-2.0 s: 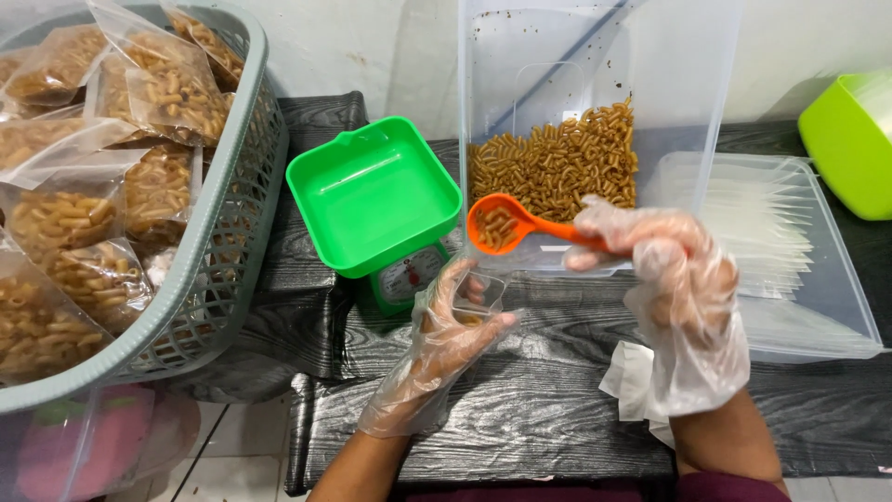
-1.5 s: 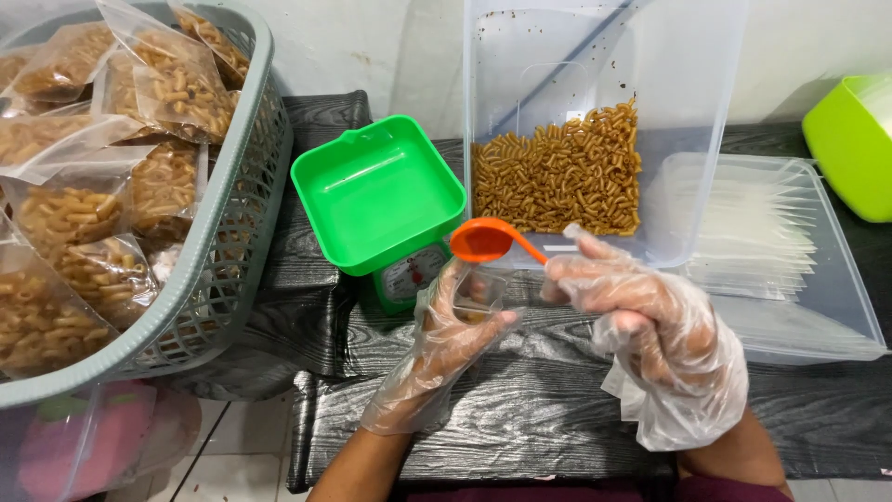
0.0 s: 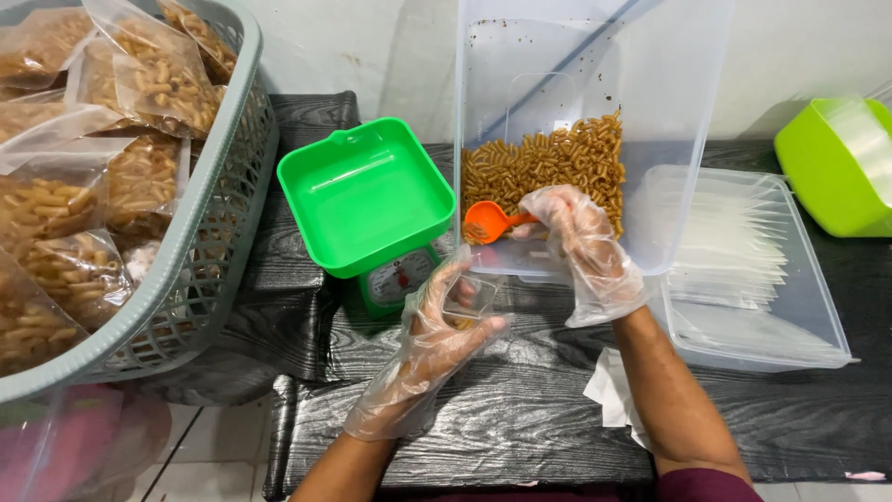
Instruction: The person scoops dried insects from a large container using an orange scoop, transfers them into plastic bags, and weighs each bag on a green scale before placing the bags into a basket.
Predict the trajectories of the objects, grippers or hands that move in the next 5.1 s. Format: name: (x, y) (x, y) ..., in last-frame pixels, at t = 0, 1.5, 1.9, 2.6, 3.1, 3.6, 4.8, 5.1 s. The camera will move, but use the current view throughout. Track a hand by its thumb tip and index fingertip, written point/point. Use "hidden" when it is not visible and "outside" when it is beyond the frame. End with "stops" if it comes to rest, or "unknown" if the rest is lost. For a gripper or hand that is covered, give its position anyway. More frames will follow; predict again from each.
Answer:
orange plastic scoop: (502, 222) (537, 215) (513, 249) (564, 212) (533, 218) (511, 221) (550, 224) (614, 212)
right hand: (535, 201)/(523, 209) (660, 216)/(634, 221) (618, 308)/(580, 298) (587, 203)/(573, 206) (538, 209)/(525, 214) (540, 195)/(522, 205) (605, 301)/(555, 275) (611, 239)/(576, 227)

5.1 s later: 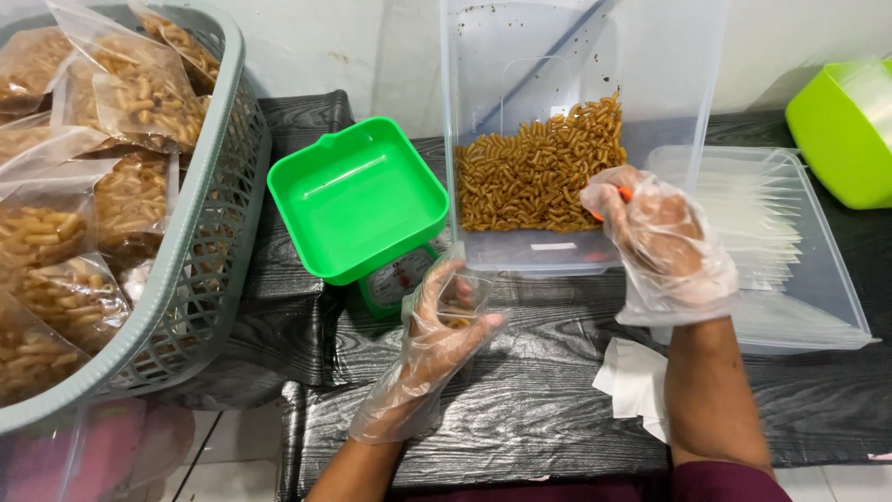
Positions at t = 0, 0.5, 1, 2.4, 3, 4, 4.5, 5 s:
orange plastic scoop: (605, 204) (524, 212) (500, 218) (517, 215) (489, 210) (525, 209) (543, 206) (518, 263)
right hand: (602, 233)/(567, 221) (530, 222)/(520, 219) (514, 203)/(511, 211) (573, 271)/(537, 262) (508, 228)/(491, 209) (594, 164)/(561, 185) (641, 208)/(613, 221) (573, 339)/(533, 326)

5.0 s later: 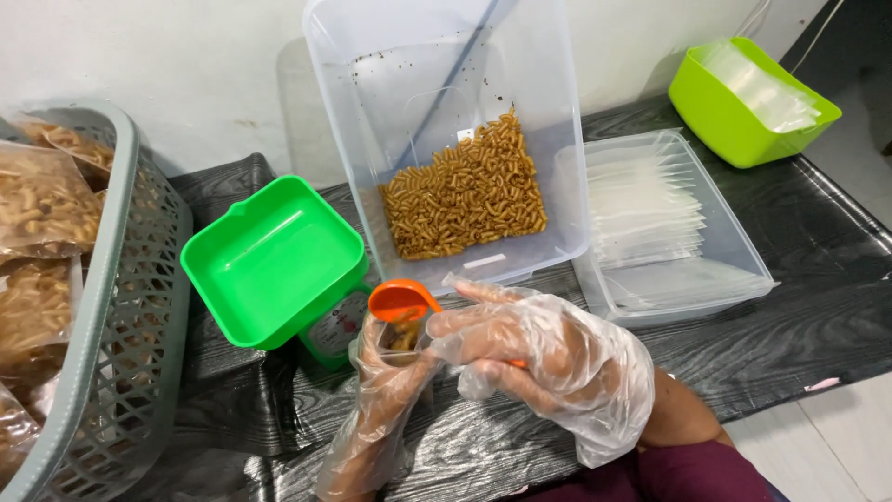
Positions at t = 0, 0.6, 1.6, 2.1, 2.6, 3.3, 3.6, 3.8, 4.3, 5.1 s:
orange plastic scoop: (425, 298) (458, 229) (418, 253) (408, 258) (383, 273) (438, 248) (401, 252) stops
clear plastic zip bag: (401, 335) (402, 341) (401, 345) (401, 340) (391, 343) (392, 344) (397, 337) (393, 343) (386, 353) (419, 330)
left hand: (440, 348)/(399, 297) (443, 349)/(398, 300) (442, 349)/(399, 301) (442, 348)/(398, 301) (428, 347)/(392, 294) (438, 354)/(387, 298) (448, 349)/(384, 291) (425, 367)/(366, 302) (436, 357)/(425, 319) (426, 376)/(406, 310)
right hand: (488, 361)/(452, 357) (461, 224)/(456, 225) (457, 208)/(439, 217) (507, 236)/(482, 249) (499, 317)/(465, 317) (448, 288)/(450, 275) (393, 361)/(393, 328) (424, 327)/(418, 313) (408, 327)/(418, 320) (420, 274)/(418, 281)

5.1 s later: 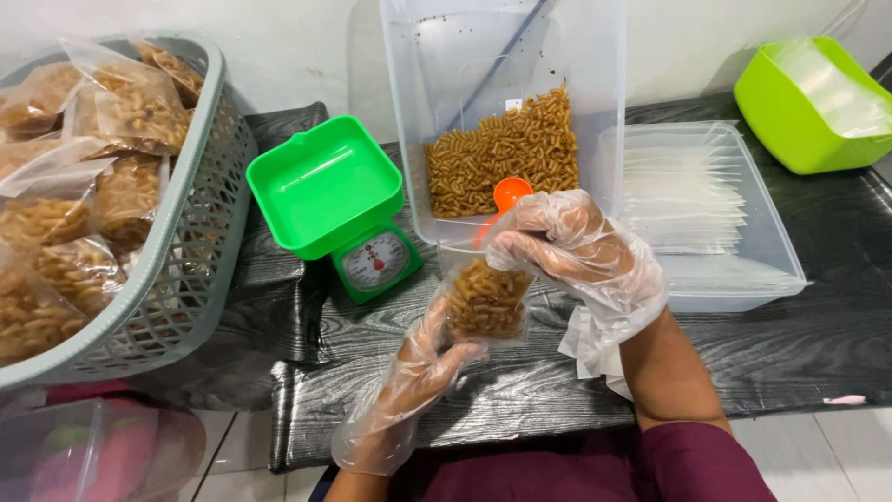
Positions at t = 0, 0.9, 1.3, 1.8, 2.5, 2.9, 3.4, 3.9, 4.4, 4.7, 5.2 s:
clear plastic zip bag: (485, 296) (328, 176) (340, 201) (331, 209) (305, 211) (305, 211) (302, 189) (344, 271) (409, 311) (413, 314) (414, 317)
left hand: (483, 343)/(469, 278) (335, 201)/(304, 171) (314, 223)/(318, 201) (316, 236)/(308, 223) (295, 273)/(287, 257) (303, 263)/(293, 253) (261, 196)/(263, 197) (290, 246)/(306, 240) (395, 311)/(386, 301) (401, 311)/(399, 307) (402, 308)/(400, 313)
right hand: (497, 240)/(491, 248) (378, 166)/(377, 163) (372, 206)/(357, 188) (384, 236)/(371, 225) (474, 203)/(470, 199) (403, 214)/(381, 192) (363, 166)/(350, 175) (409, 213)/(397, 202) (438, 275)/(438, 274) (420, 289)/(441, 283) (433, 286)/(436, 295)

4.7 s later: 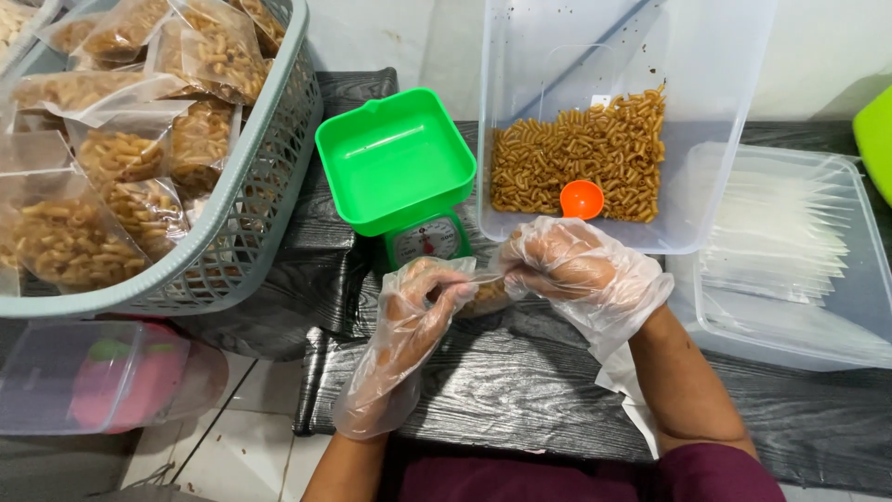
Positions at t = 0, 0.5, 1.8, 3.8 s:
clear plastic zip bag: (484, 290) (482, 293) (218, 10) hidden
left hand: (472, 284)/(469, 280) (471, 282)/(467, 286) (275, 31)/outside outside
right hand: (490, 266)/(514, 264) (503, 266)/(506, 275) (548, 232)/(546, 212) (603, 193)/(597, 183)

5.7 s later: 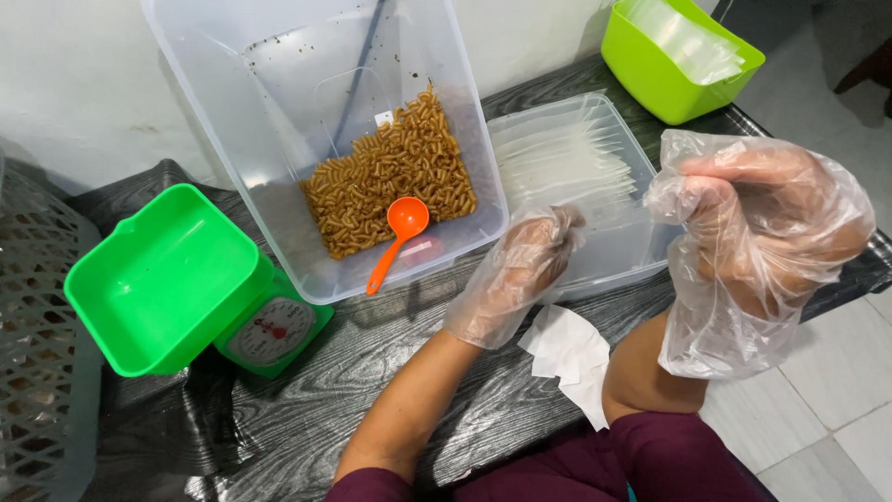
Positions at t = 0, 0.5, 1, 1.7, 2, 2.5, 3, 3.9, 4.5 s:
clear plastic zip bag: hidden (604, 243) (612, 248) (591, 229) (621, 234) (550, 217) (521, 156) (362, 206) (350, 254)
left hand: (571, 237)/(584, 226) (591, 236)/(583, 254) (546, 245)/(581, 243) (539, 227)/(570, 243) (552, 218)/(565, 201) (452, 235)/(455, 225) (445, 329)/(339, 176) (400, 322)/(151, 258) (394, 356)/(207, 195)
right hand: (702, 167)/(710, 176) (696, 175)/(708, 179) (678, 174)/(682, 173) (651, 181)/(654, 176) (635, 176)/(633, 176) (650, 157)/(657, 81) (637, 95)/(641, 50) (443, 185)/(427, 126) (411, 206)/(399, 166)

